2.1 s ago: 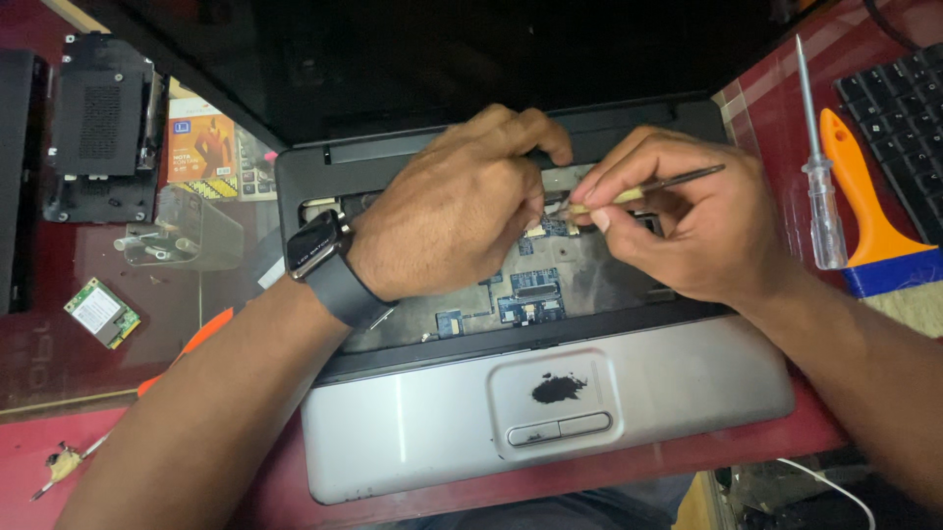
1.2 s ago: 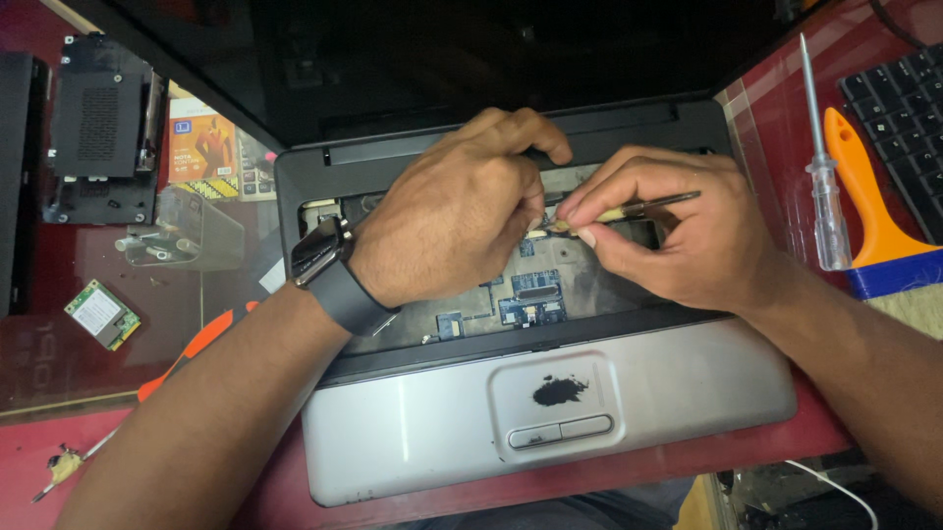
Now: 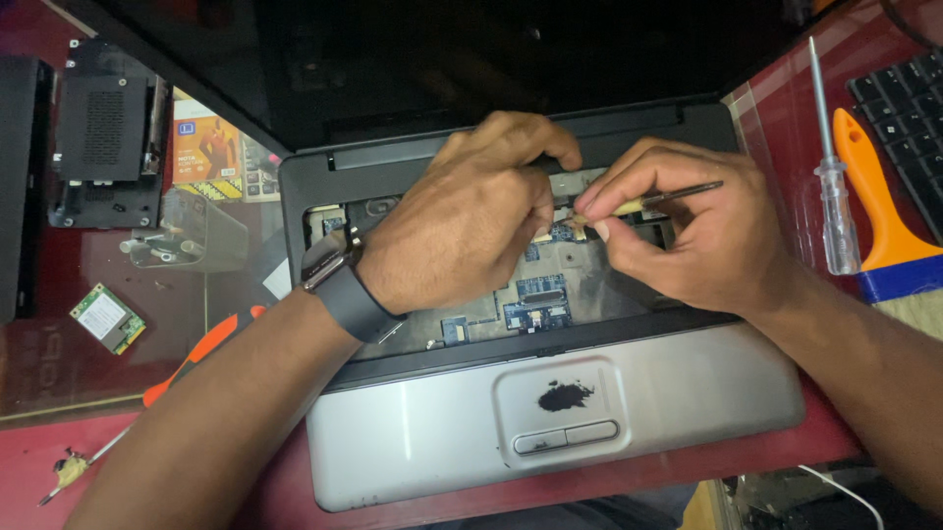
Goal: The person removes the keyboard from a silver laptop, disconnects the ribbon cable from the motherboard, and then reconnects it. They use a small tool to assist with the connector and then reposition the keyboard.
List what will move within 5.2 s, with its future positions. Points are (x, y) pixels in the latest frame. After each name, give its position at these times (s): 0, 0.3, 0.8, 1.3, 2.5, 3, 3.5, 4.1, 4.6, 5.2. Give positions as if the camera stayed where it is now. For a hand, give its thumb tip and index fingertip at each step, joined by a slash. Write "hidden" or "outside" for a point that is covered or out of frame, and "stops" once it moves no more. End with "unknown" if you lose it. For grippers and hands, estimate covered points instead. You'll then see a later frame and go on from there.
small pick tool with yellow grip: (645, 203) (644, 203) (640, 205) (641, 205) (643, 206) (645, 207) (644, 209) (643, 208) (645, 226) (636, 233)
left hand: (534, 220)/(530, 245) (539, 219)/(531, 243) (531, 218)/(525, 247) (532, 216)/(526, 242) (538, 207)/(535, 223) (552, 207)/(544, 211) (548, 202)/(553, 205) (551, 200)/(540, 220) (545, 216)/(544, 223) (542, 222)/(545, 223)
right hand: (592, 221)/(590, 213) (593, 228)/(593, 214) (589, 225)/(589, 216) (590, 226)/(589, 215) (590, 231)/(591, 219) (592, 230)/(592, 218) (592, 234)/(592, 219) (587, 231)/(587, 216) (601, 254)/(590, 230) (617, 258)/(604, 212)

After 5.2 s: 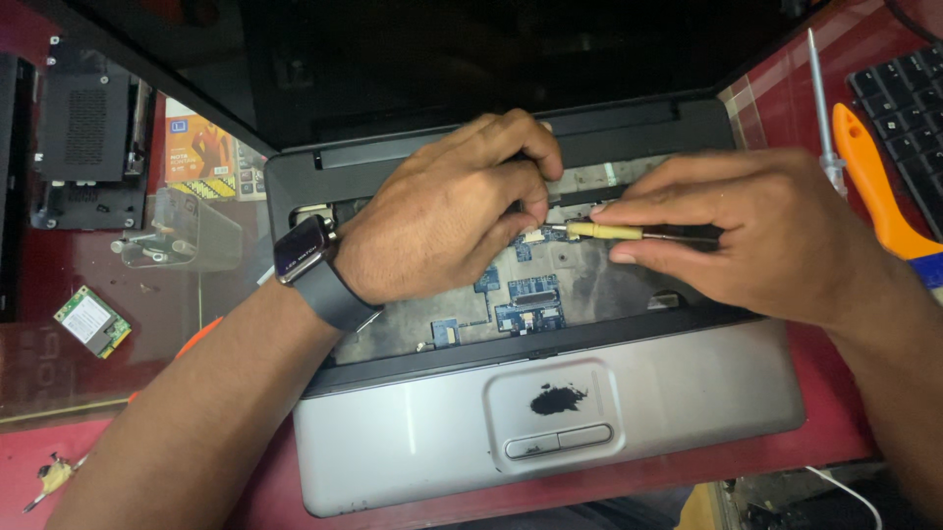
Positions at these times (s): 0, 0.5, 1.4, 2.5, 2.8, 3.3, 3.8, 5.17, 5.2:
small pick tool with yellow grip: (631, 233) (611, 221) (627, 215) (624, 220) (630, 219) (632, 219) (638, 218) (594, 222) (592, 220)
left hand: (535, 221)/(538, 223) (536, 217)/(536, 225) (536, 204)/(532, 226) (538, 208)/(535, 228) (531, 207)/(529, 232) (535, 207)/(526, 230) (542, 202)/(539, 215) (521, 218)/(513, 239) (519, 221)/(515, 242)
right hand: (612, 259)/(598, 211) (598, 235)/(589, 206) (611, 228)/(605, 205) (606, 232)/(599, 208) (611, 230)/(605, 204) (610, 226)/(606, 211) (616, 227)/(619, 217) (551, 240)/(550, 227) (549, 240)/(552, 230)

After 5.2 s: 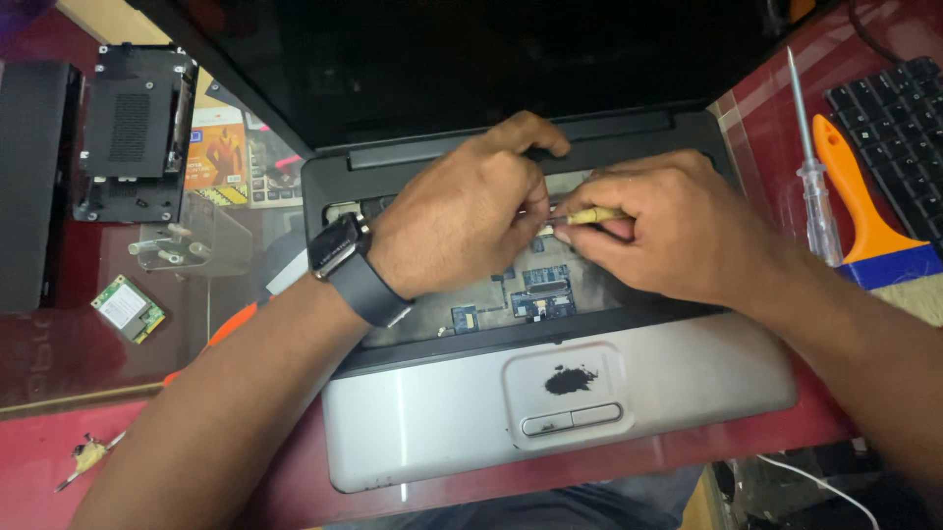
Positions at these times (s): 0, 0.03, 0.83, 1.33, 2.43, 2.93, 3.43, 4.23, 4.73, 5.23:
small pick tool with yellow grip: (601, 215) (599, 213) (561, 214) (547, 219) (629, 191) (637, 208) (632, 206) (595, 218) (587, 221) (587, 218)
left hand: (534, 212)/(526, 231) (533, 215)/(528, 233) (493, 165)/(511, 169) (494, 164)/(507, 170) (533, 208)/(540, 210) (538, 207)/(542, 202) (515, 223)/(536, 223) (524, 216)/(538, 224) (526, 208)/(533, 210) (528, 248)/(520, 239)
right hand: (561, 232)/(560, 220) (560, 232)/(563, 224) (564, 216)/(558, 218) (563, 219)/(567, 218) (594, 217)/(606, 232) (608, 236)/(607, 225) (603, 223)/(592, 211) stops

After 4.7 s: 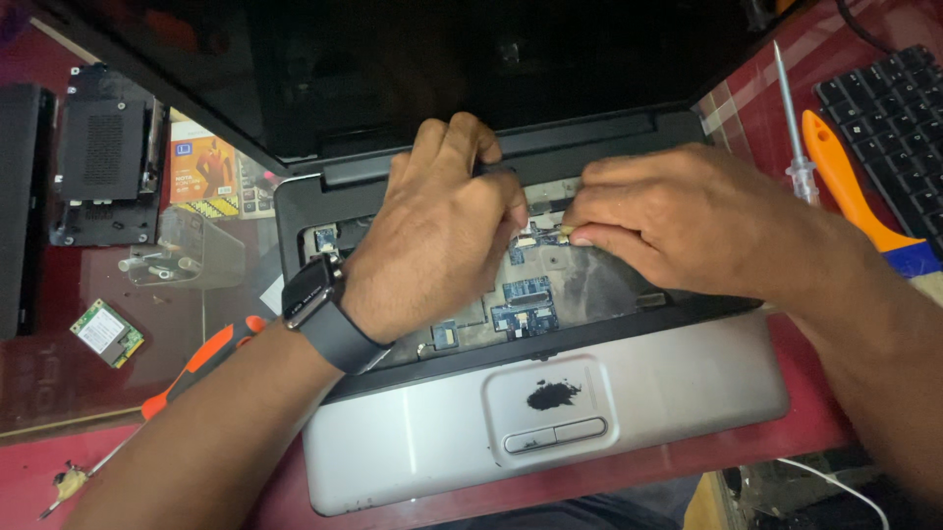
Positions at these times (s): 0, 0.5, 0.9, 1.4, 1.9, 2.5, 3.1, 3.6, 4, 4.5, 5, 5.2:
small pick tool with yellow grip: (569, 231) (569, 229) (568, 229) (568, 228) (571, 229) (594, 213) (758, 223) (925, 232) (795, 309) (811, 313) hidden hidden
black keyboard bezel frame: (520, 165) (520, 165) (520, 165) (520, 165) (520, 165) (520, 165) (520, 165) (520, 165) (520, 165) (533, 192) (521, 185) (518, 185)
left hand: (506, 220)/(512, 223) (509, 261)/(501, 252) (500, 291)/(513, 239) (498, 288)/(512, 246) (497, 286)/(506, 228) (488, 281)/(513, 200) (431, 292)/(364, 252) (445, 396)/(411, 350) (443, 381)/(426, 359) (454, 382)/(461, 332) (460, 382)/(482, 319) (459, 378)/(481, 316)
right hand: (579, 235)/(580, 230) (580, 235)/(575, 226) (579, 235)/(573, 229) (578, 236)/(576, 232) (583, 239)/(583, 233) (599, 222)/(578, 212) (807, 96)/(864, 111) (919, 248)/(884, 191) (782, 310)/(780, 282) (789, 308)/(786, 258) (760, 295)/(756, 248) (752, 301)/(748, 258)

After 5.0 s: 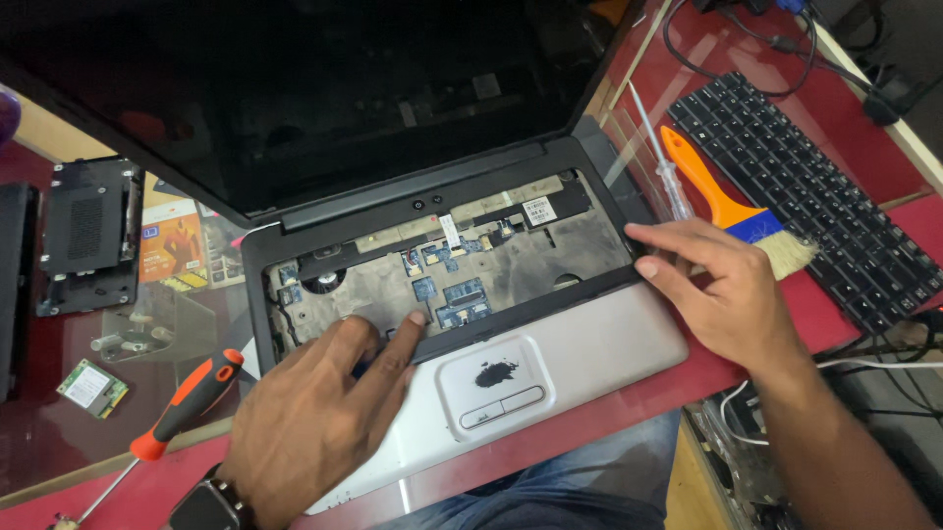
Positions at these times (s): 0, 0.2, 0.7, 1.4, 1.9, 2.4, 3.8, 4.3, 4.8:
left hand: (411, 374)/(420, 315) (410, 371)/(418, 313) (394, 380)/(390, 341) (382, 378)/(373, 350) (390, 380)/(377, 359) (400, 380)/(371, 366) (398, 368)/(371, 322) unknown
right hand: (641, 267)/(631, 232) (639, 274)/(629, 241) (633, 286)/(625, 250) (696, 267)/(697, 212) (643, 280)/(631, 249) (646, 275)/(627, 259) (621, 243)/(612, 181) (616, 227)/(602, 169) (624, 304)/(604, 235)

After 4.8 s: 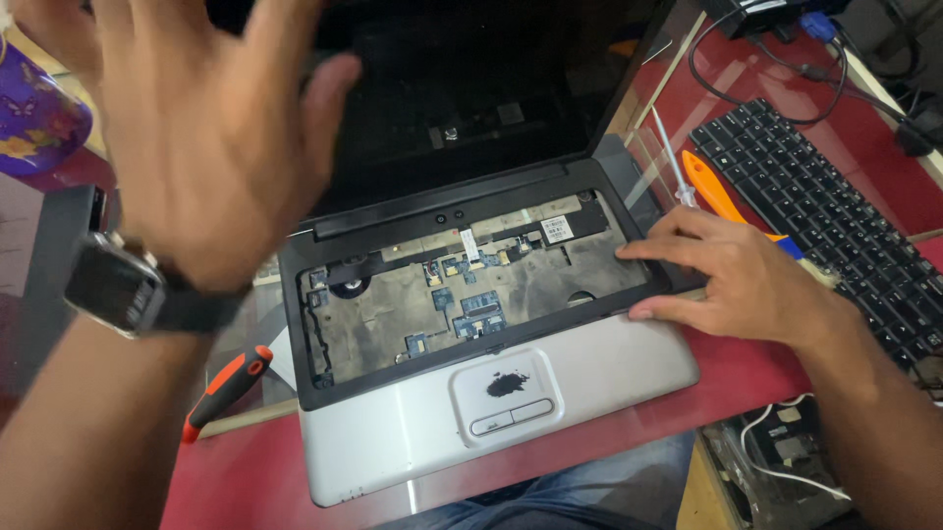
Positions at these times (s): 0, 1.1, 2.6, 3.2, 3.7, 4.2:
right hand: (637, 325)/(619, 256) (623, 242)/(624, 213) (634, 252)/(629, 207) (632, 244)/(627, 205) (657, 229)/(647, 209) (831, 279)/(899, 192)

